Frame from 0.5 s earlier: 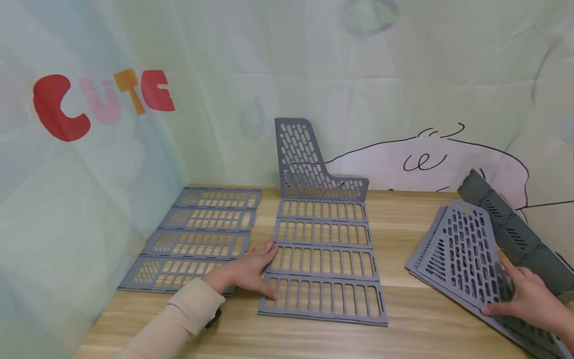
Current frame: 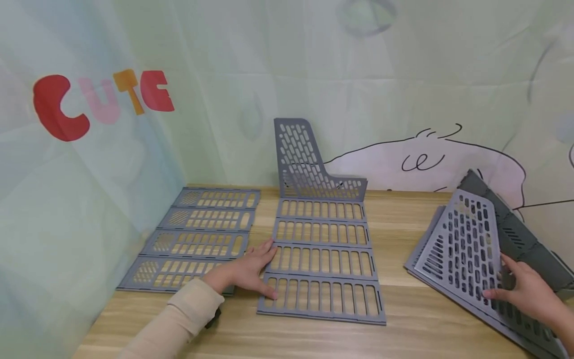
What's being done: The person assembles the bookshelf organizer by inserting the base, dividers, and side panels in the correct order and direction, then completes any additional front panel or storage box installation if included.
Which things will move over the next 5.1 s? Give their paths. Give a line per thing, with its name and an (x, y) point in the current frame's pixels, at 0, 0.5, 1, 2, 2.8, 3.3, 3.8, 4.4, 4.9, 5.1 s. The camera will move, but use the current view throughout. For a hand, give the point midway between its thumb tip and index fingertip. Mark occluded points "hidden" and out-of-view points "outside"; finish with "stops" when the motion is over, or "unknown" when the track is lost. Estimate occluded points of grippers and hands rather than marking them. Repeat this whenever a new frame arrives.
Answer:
gray L-shaped perforated divider: (472, 259) (470, 252) (460, 220) (404, 189) (403, 192) (402, 193) (401, 193) (399, 193) (389, 192) (388, 192)
right hand: (477, 271) (478, 255) (468, 226) (410, 198) (408, 201) (407, 201) (408, 202) (406, 203) (394, 200) (392, 198)

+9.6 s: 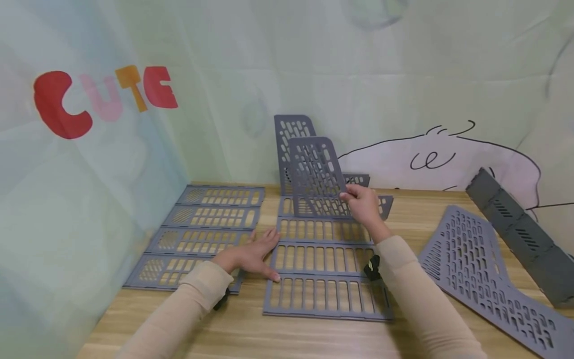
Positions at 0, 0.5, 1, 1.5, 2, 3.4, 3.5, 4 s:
gray L-shaped perforated divider: (320, 185) (320, 186) (320, 188) (320, 187) (319, 187) (300, 188) stops
right hand: (329, 192) (329, 193) (355, 197) (363, 199) (362, 198) (344, 199) stops

